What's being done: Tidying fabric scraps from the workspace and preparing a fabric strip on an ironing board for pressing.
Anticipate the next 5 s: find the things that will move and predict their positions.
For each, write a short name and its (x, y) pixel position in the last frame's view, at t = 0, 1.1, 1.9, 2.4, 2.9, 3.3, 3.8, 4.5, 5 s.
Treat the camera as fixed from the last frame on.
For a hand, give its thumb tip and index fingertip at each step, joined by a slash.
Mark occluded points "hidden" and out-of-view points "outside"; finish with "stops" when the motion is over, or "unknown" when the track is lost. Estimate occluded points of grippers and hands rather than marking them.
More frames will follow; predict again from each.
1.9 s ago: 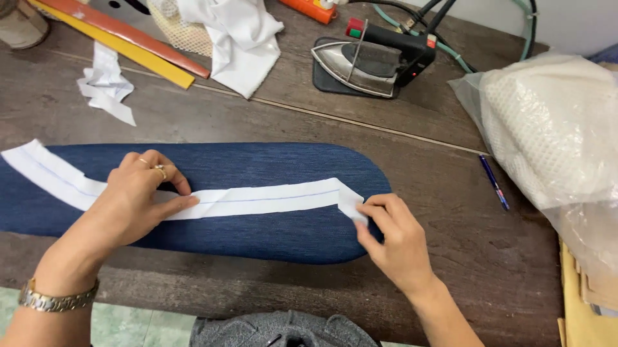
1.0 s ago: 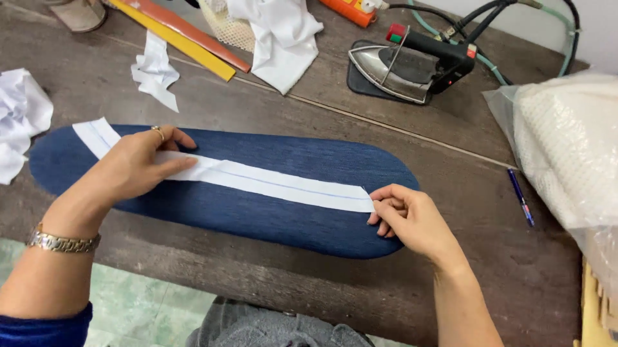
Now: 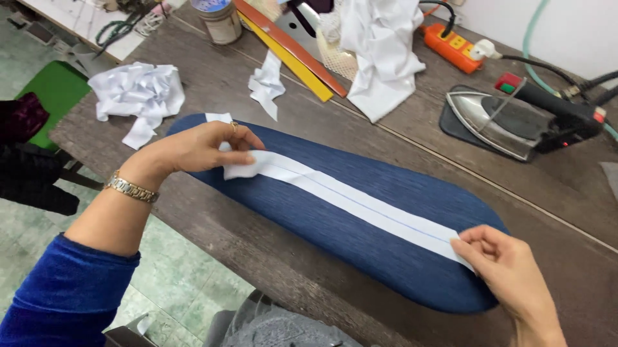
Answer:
white fabric strip with blue line: (307, 178) (304, 174) (296, 166) (308, 174) stops
left hand: (253, 159)/(262, 154) (409, 223)/(411, 216) (355, 188)/(363, 182) (435, 229)/(436, 225) (429, 237)/(440, 235) (430, 237)/(438, 236) (430, 237)/(442, 235) (416, 225)/(428, 223) (428, 240)/(440, 235)
right hand: (452, 243)/(457, 251) (448, 243)/(450, 250) stops

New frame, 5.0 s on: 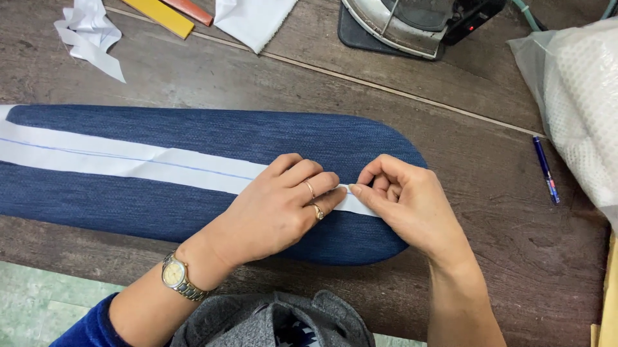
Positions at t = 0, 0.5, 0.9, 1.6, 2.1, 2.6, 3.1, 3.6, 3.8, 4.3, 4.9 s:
left hand: (331, 202)/(344, 191) (327, 207)/(346, 191) (328, 204)/(347, 190) (320, 197)/(338, 178) (311, 187)/(321, 181) (312, 188)/(324, 180) (317, 194)/(322, 181) (318, 222)/(327, 183) (322, 223)/(329, 182) (322, 226)/(326, 195) (327, 226)/(336, 184)

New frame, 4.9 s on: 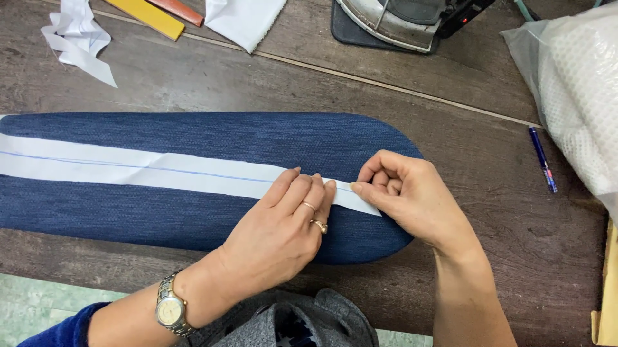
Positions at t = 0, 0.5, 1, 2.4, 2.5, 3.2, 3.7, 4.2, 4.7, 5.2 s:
left hand: (327, 223)/(334, 181) (326, 225)/(331, 191) (334, 223)/(345, 184) (334, 224)/(348, 185) (334, 223)/(348, 185) (333, 223)/(346, 185) (330, 221)/(340, 187) (326, 222)/(332, 195) (326, 223)/(330, 194) (334, 230)/(346, 187)

